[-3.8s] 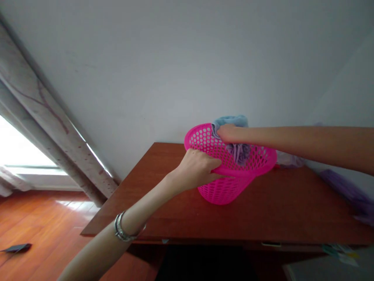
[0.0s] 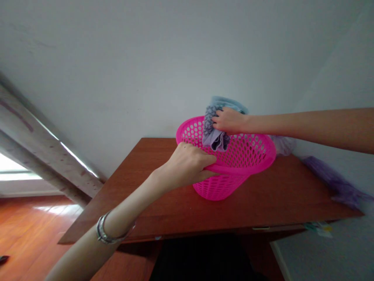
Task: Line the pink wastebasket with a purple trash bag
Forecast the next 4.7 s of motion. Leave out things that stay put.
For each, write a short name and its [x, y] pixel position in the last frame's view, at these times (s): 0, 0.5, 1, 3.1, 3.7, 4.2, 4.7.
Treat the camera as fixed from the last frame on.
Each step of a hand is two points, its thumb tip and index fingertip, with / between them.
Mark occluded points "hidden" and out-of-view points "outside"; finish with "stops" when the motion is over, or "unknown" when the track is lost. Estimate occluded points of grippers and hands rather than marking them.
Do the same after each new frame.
pink plastic wastebasket: [223, 159] [223, 161] [218, 162] [221, 168] [292, 191] [330, 243] hidden
folded blue towel: [222, 123] [218, 145] [213, 171] [283, 104] [308, 176] [331, 189] [331, 189]
empty translucent purple trash bag: [335, 183] [335, 183] [335, 183] [335, 183] [335, 183] [335, 183] [356, 196]
left hand: [221, 170]/[201, 169] [219, 168]/[200, 169] [216, 166]/[201, 168] [217, 168]/[202, 168] [211, 165]/[201, 170] [217, 168]/[201, 168] [215, 187]/[218, 152]

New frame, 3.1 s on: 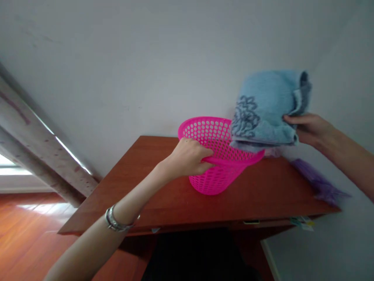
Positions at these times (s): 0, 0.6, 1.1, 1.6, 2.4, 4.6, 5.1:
folded blue towel: [269, 109] [282, 171] stops
empty translucent purple trash bag: [318, 182] [318, 182] [318, 182] [332, 192] outside outside outside
left hand: [214, 162]/[200, 162] [209, 160]/[200, 164] [214, 162]/[200, 163] [212, 177]/[215, 148] unknown
right hand: [281, 118]/[269, 113] [285, 171]/[282, 172] [318, 188]/[317, 190] [351, 177]/[341, 173] unknown

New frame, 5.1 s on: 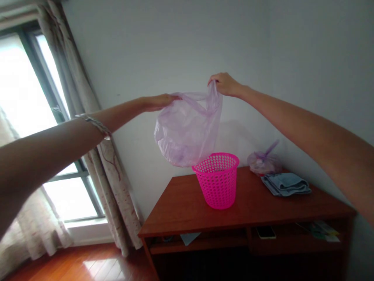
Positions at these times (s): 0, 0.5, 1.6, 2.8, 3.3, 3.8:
empty translucent purple trash bag: [188, 128] [211, 142] [217, 151] [216, 168] [219, 171] [220, 178]
left hand: [180, 100]/[182, 105] [200, 122]/[200, 128] [199, 142]/[202, 139] [187, 168]/[192, 160] [193, 164]/[196, 165] [198, 182]/[200, 184]
right hand: [214, 85]/[208, 88] [220, 111]/[218, 111] [220, 135]/[221, 139] [250, 162]/[244, 155] [234, 160]/[231, 160] [240, 182]/[239, 183]

